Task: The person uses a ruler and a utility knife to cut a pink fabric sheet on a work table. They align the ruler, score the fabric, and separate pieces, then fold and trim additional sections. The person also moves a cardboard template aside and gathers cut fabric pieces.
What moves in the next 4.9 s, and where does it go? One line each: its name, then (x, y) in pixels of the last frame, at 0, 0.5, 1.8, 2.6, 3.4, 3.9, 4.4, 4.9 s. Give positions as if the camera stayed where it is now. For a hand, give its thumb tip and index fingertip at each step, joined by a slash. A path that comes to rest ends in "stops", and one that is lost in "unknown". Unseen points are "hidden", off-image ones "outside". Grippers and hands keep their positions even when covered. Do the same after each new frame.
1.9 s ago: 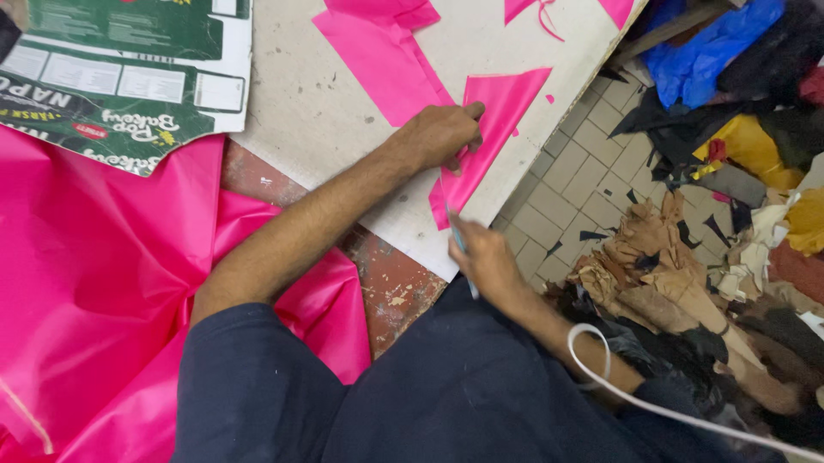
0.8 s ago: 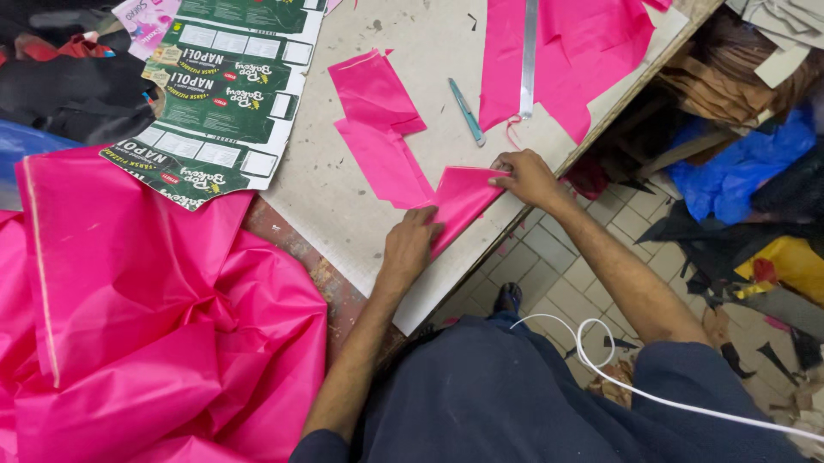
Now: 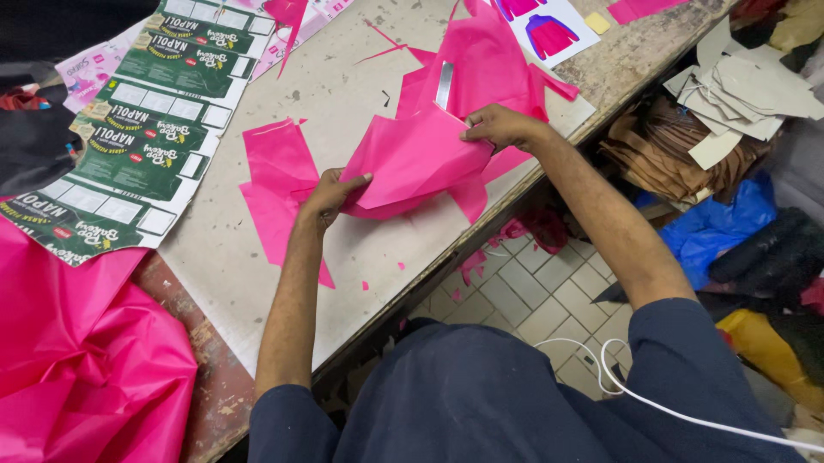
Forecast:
folded pink fabric panel: (415, 161) (424, 105) (442, 49) outside outside outside hidden hidden
left hand: (371, 173)/(373, 175) (374, 152)/(376, 146) (378, 136)/(368, 134) (453, 129)/(438, 105) unknown
right hand: (460, 137)/(463, 142) (471, 112)/(463, 106) (429, 60)/(421, 56) outside outside (603, 24)/(597, 18) (519, 94)/(508, 94) (357, 228)/(324, 215)

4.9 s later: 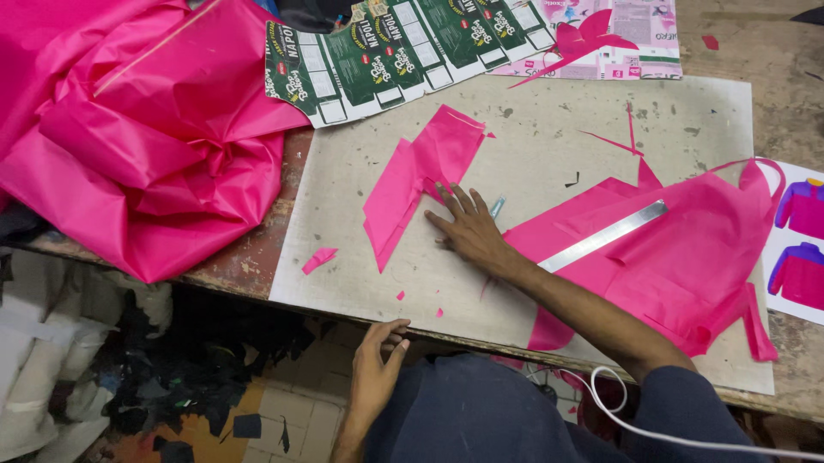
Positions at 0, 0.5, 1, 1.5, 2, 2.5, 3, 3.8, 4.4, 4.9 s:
stepped pink fabric offcut: (420, 174) (422, 222) (430, 224) (468, 273) (691, 292) (699, 321) (661, 315) (553, 242) hidden hidden
large pink fabric remnant: (650, 257) (650, 257) (650, 257) (650, 257) (622, 268) (614, 288) (588, 276) (584, 249) (761, 181) (506, 147)
steel ruler: (601, 238) (601, 238) (601, 238) (601, 238) (601, 238) (596, 263) (544, 261) stops
left hand: (409, 343)/(410, 321) (393, 300)/(390, 279) (401, 242)/(379, 214) (468, 296)/(477, 283) (540, 241)/(543, 228) (601, 257)/(590, 247) (516, 259)/(511, 244) (522, 251)/(520, 237) (553, 303)/(563, 261) (495, 191)/(499, 172)
right hand: (441, 242)/(429, 210) (446, 257)/(439, 231) (452, 272)/(446, 237) (483, 302)/(503, 274) (688, 338)/(722, 338) (688, 361)/(722, 365) (661, 358)/(694, 359) (554, 304)/(575, 285) outside (616, 142)/(580, 102)

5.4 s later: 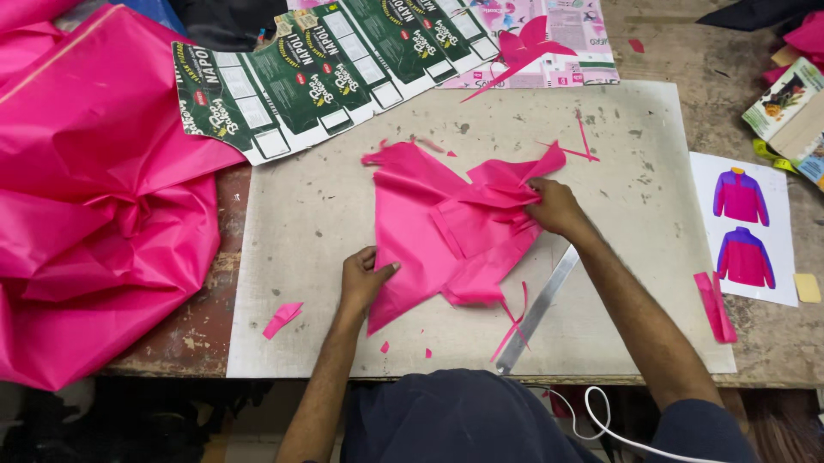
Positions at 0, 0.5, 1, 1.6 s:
large pink fabric remnant: (451, 231) (432, 237) (395, 235) (356, 282)
left hand: (398, 265)/(392, 248) (409, 247)/(410, 247) (396, 234)/(388, 225) (354, 282)/(334, 262)
right hand: (529, 206)/(523, 184) (430, 285)/(418, 256) (556, 267)/(558, 249) (605, 305)/(606, 291)

